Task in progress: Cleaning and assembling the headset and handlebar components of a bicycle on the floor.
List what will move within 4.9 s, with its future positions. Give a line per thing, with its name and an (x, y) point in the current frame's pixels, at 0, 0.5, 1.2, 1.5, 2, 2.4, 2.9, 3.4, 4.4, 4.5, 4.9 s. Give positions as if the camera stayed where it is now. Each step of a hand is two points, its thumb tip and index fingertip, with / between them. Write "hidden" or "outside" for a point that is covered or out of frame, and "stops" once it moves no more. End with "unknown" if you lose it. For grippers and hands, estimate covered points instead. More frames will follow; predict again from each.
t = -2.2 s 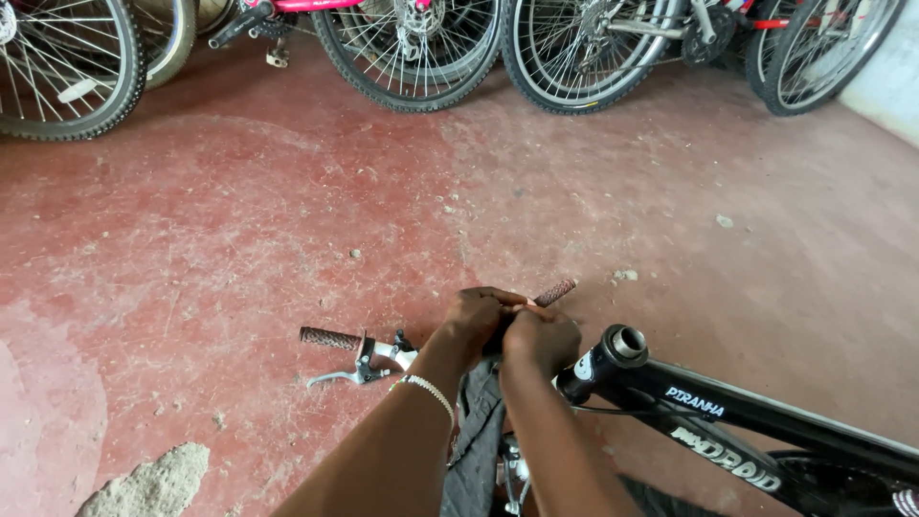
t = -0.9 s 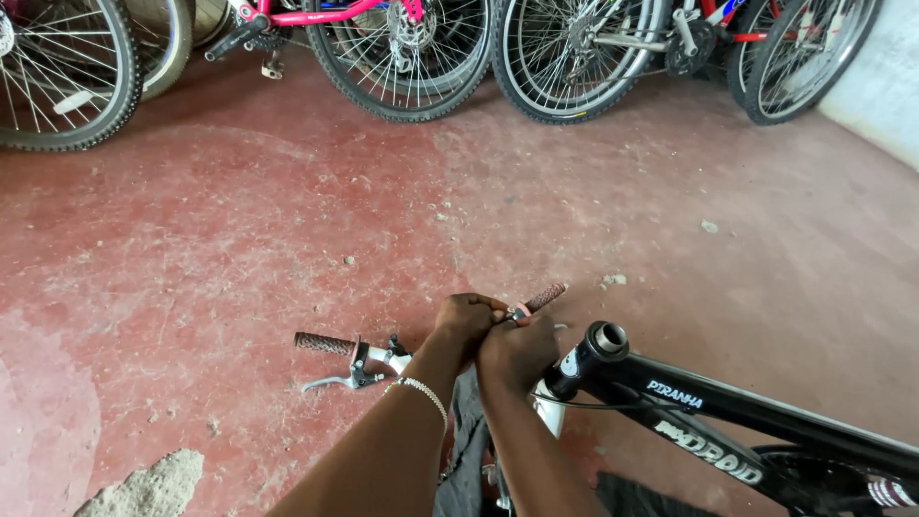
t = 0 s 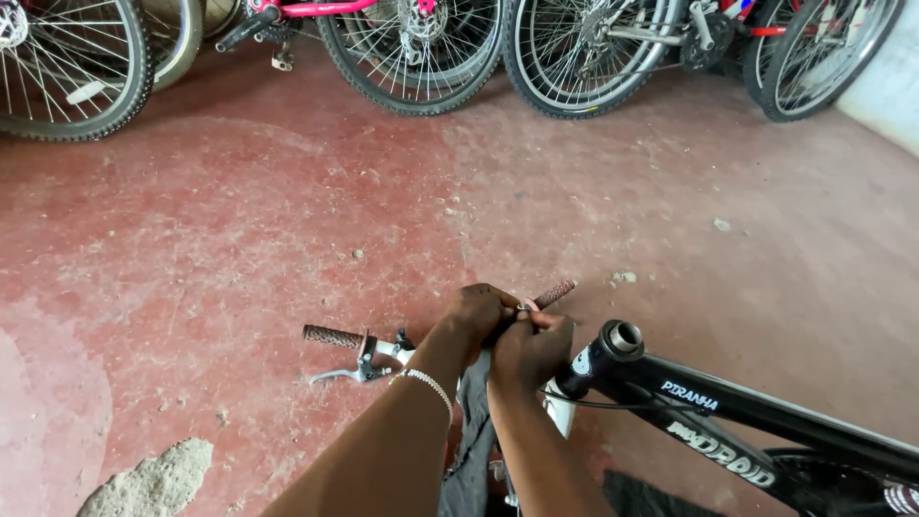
dark grey cleaning rag: (472, 431) (467, 483) (482, 430) (489, 426) (485, 437) (484, 448) (494, 431) (496, 438) (480, 447) (483, 440) (474, 464)
left hand: (509, 315)/(519, 306) (503, 308)/(521, 303) (499, 319)/(501, 318) (492, 319)/(489, 327) (502, 330)/(496, 338) (490, 335)/(484, 335) (486, 336)/(486, 331) (495, 343)/(498, 334) (478, 323)/(481, 320) (473, 322)/(476, 320) (471, 318)/(478, 320)
right hand: (526, 313)/(533, 316) (517, 324)/(528, 324) (514, 314)/(525, 318) (521, 309)/(523, 321) (511, 318)/(525, 330) (517, 317)/(527, 325) (524, 306)/(530, 315) (526, 315)/(543, 311) (513, 327)/(511, 329) (514, 323)/(512, 330) (501, 338)/(508, 322)

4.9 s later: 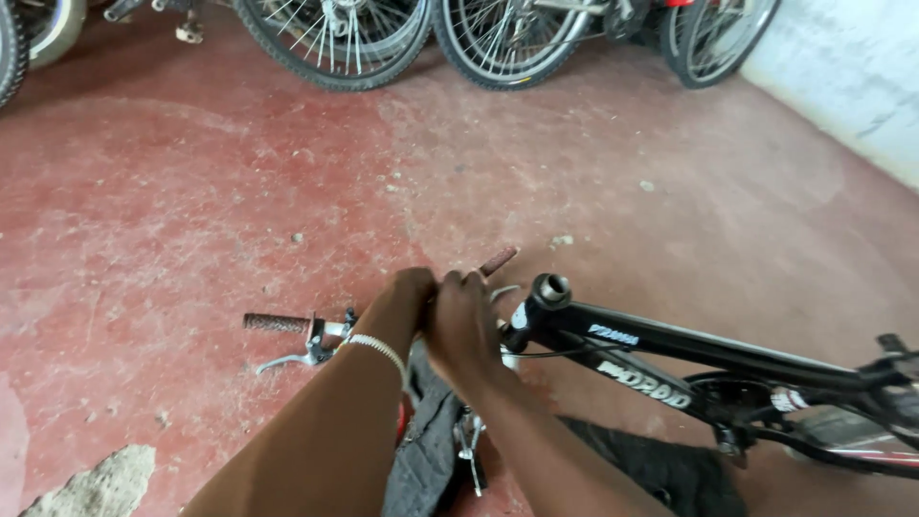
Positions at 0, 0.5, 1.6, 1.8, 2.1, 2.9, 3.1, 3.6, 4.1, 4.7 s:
dark grey cleaning rag: (428, 438) (520, 468) (632, 397) (615, 348) (589, 375) (528, 435) (654, 365) (579, 378) (539, 385) (576, 466)
left hand: (415, 296)/(422, 297) (447, 274)/(454, 281) (621, 286)/(597, 295) (626, 292)/(587, 268) (611, 266)/(584, 284) (578, 336)/(565, 265) (518, 399)/(509, 297) (522, 398)/(501, 304) (496, 376)/(490, 319) (555, 370)/(529, 362)
right hand: (444, 311)/(450, 295) (560, 426)/(549, 364) (677, 299)/(675, 303) (625, 359)/(634, 361) unknown

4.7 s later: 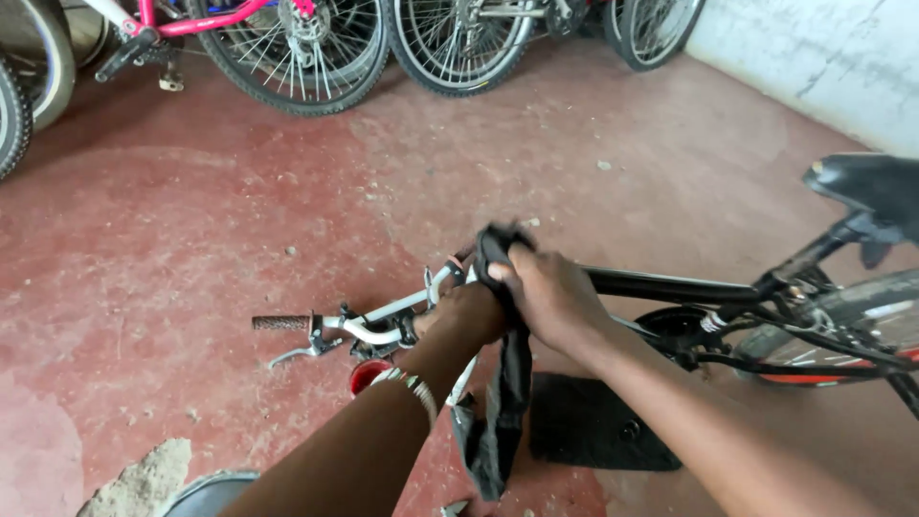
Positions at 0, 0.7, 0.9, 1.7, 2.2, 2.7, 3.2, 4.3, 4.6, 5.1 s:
dark grey cleaning rag: (505, 366) (501, 464) (526, 466) (538, 462) (487, 419) stops
thin dark headset washer: (629, 429) (629, 429) (629, 429) (625, 415) (595, 367) (536, 272) (520, 236) (492, 228) (494, 228) (485, 243)
left hand: (503, 314)/(485, 315) (523, 435)/(510, 421) (551, 396)/(548, 396) (559, 411)/(550, 404) (578, 343)/(586, 345) (531, 253)/(520, 274) (448, 240)/(460, 248) (483, 231)/(482, 234) (485, 234)/(484, 236) (471, 251)/(471, 251)
right hand: (499, 262)/(525, 281) (561, 414)/(536, 446) (600, 418)/(585, 430) (620, 427)/(623, 424) (591, 367)/(587, 360) (541, 265)/(541, 262) (530, 235)/(520, 236) (509, 227)/(502, 219) (509, 236)/(499, 224) (496, 251)/(488, 233)

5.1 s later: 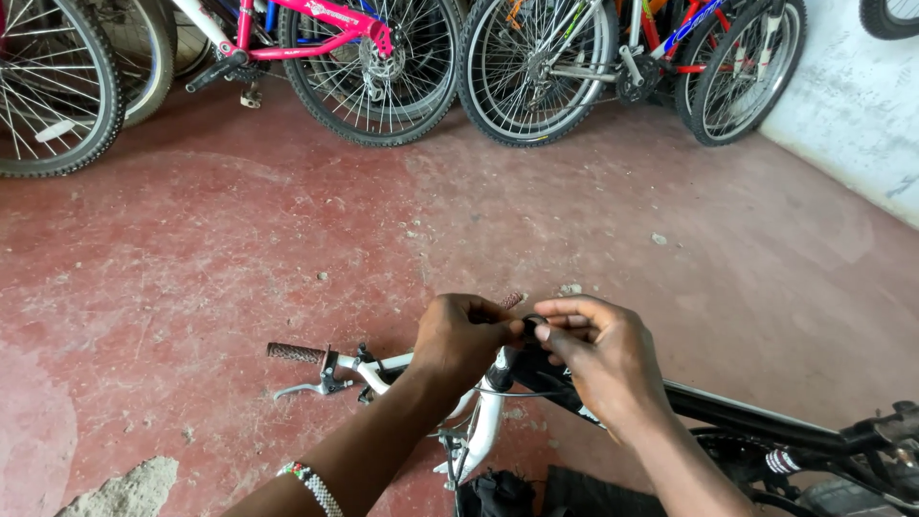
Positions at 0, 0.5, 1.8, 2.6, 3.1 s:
metal headset locknut: hidden hidden hidden (502, 307) (534, 295)
left hand: (513, 335)/(513, 333) (509, 332)/(502, 328) (512, 330)/(503, 329) (463, 245)/(506, 263) (540, 296)/(531, 281)
right hand: (543, 338)/(536, 314) (542, 330)/(547, 310) (553, 330)/(550, 319) (505, 323)/(515, 292) (551, 290)/(543, 291)

